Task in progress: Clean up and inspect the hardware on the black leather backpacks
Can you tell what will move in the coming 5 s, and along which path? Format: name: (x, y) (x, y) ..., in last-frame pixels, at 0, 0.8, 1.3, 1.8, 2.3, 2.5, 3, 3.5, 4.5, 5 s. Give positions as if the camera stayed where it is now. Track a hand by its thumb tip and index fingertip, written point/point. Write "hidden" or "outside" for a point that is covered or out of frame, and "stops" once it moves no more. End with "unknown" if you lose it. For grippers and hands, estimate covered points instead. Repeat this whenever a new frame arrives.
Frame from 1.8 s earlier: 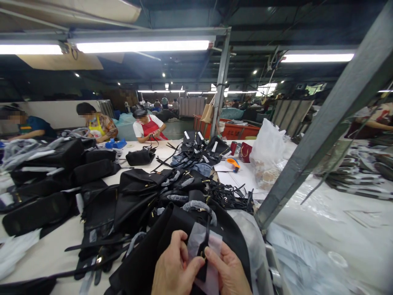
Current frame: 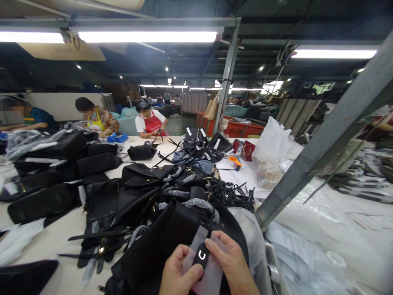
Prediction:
large translucent wrapping sheet: (204, 258) (209, 262) (216, 270) (213, 274) (226, 260) (235, 258) (234, 258) (242, 263) (230, 263) (222, 260)
left hand: (203, 265)/(194, 262) (193, 276)/(196, 290) (210, 268)/(208, 275) (205, 256)/(204, 269) (224, 254)/(222, 255) (231, 251)/(228, 255) (233, 254)/(230, 258) (246, 272)/(243, 265) (229, 251)/(236, 260) (227, 277)/(226, 274)
right hand: (206, 239)/(207, 244) (204, 236)/(207, 238) (207, 239)/(213, 240) (208, 242)/(214, 244) (240, 251)/(229, 242) outside/(234, 264) (237, 270)/(236, 266) (244, 276)/(242, 274) (236, 293)/(224, 283) unknown

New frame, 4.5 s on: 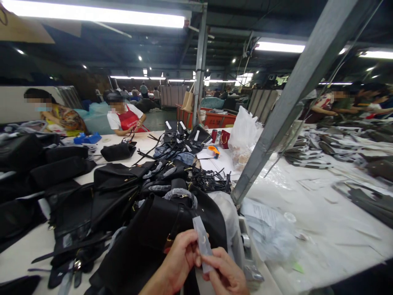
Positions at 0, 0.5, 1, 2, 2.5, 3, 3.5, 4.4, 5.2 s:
large translucent wrapping sheet: (203, 243) (196, 242) (185, 245) (184, 236) (184, 240) (186, 243) (181, 248) (185, 238) (182, 235)
left hand: (201, 233)/(208, 239) (200, 256)/(200, 254) (188, 247)/(190, 255) (180, 252)/(185, 236) (184, 241)/(188, 243) (186, 247)/(191, 244) (184, 247)/(186, 236) (186, 237)/(184, 247) (187, 236)/(184, 245)

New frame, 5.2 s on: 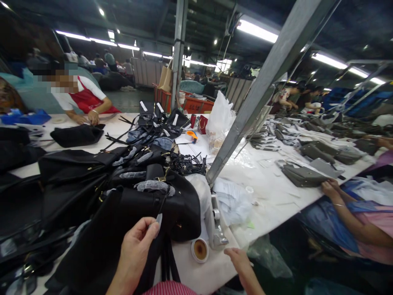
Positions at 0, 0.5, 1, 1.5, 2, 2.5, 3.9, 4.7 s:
black leather backpack: (130, 229) (130, 229) (130, 229) (130, 229) (130, 229) (130, 229) (133, 232) (84, 283)
large translucent wrapping sheet: (158, 221) (164, 226) (163, 232) (162, 234) (164, 230) (158, 233) (154, 239) hidden
left hand: (163, 222)/(161, 230) (163, 228)/(164, 236) (162, 234)/(168, 237) (162, 234)/(166, 239) (162, 231)/(164, 238) (159, 232)/(154, 237) (150, 238)/(148, 238) unknown

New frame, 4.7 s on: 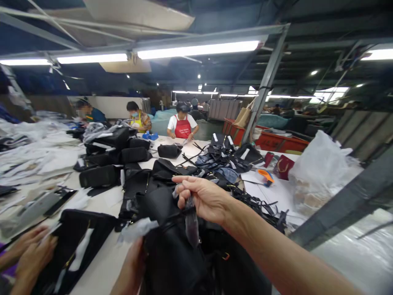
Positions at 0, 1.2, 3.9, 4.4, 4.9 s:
black leather backpack: (178, 246) (184, 250) hidden (192, 258) (192, 258)
right hand: (179, 187)/(173, 178) (199, 187)/(188, 179) (270, 246)/(262, 240) (270, 235)/(264, 241) unknown

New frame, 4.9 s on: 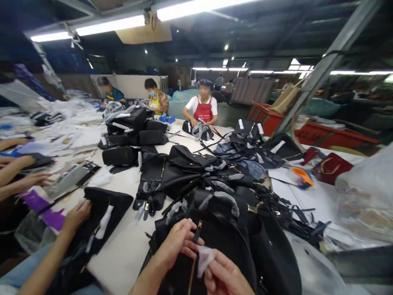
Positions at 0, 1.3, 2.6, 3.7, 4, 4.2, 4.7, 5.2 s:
small translucent wrapping sheet: hidden (207, 259) (197, 245) (196, 236) (195, 238) (194, 235) (194, 236) (196, 231)
left hand: (193, 219)/(195, 230) (196, 233)/(195, 238) (196, 234)/(193, 237) (199, 228)/(193, 235) (200, 226)/(194, 234) (201, 227)/(195, 233) (198, 229)/(194, 234) (193, 232)/(196, 241)

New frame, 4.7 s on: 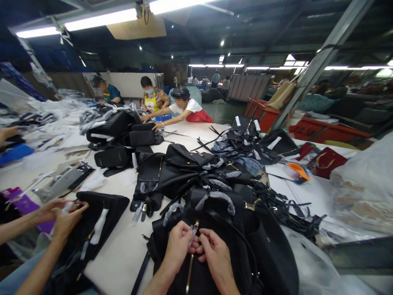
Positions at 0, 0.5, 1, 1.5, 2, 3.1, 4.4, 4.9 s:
small translucent wrapping sheet: (192, 237) (195, 231) (190, 237) (201, 234) (197, 234) stops
left hand: (196, 229)/(192, 235) (192, 232)/(194, 242) (194, 228)/(194, 237) (206, 236)/(199, 235) (204, 236)/(200, 235) (201, 232)/(198, 242) (194, 230)/(196, 237) (195, 234)/(198, 236)
right hand: (199, 233)/(196, 234) (195, 229)/(197, 239) (195, 224)/(198, 237) (209, 263)/(204, 261) outside (248, 291)/outside (195, 234)/(200, 248) (194, 233)/(197, 241)

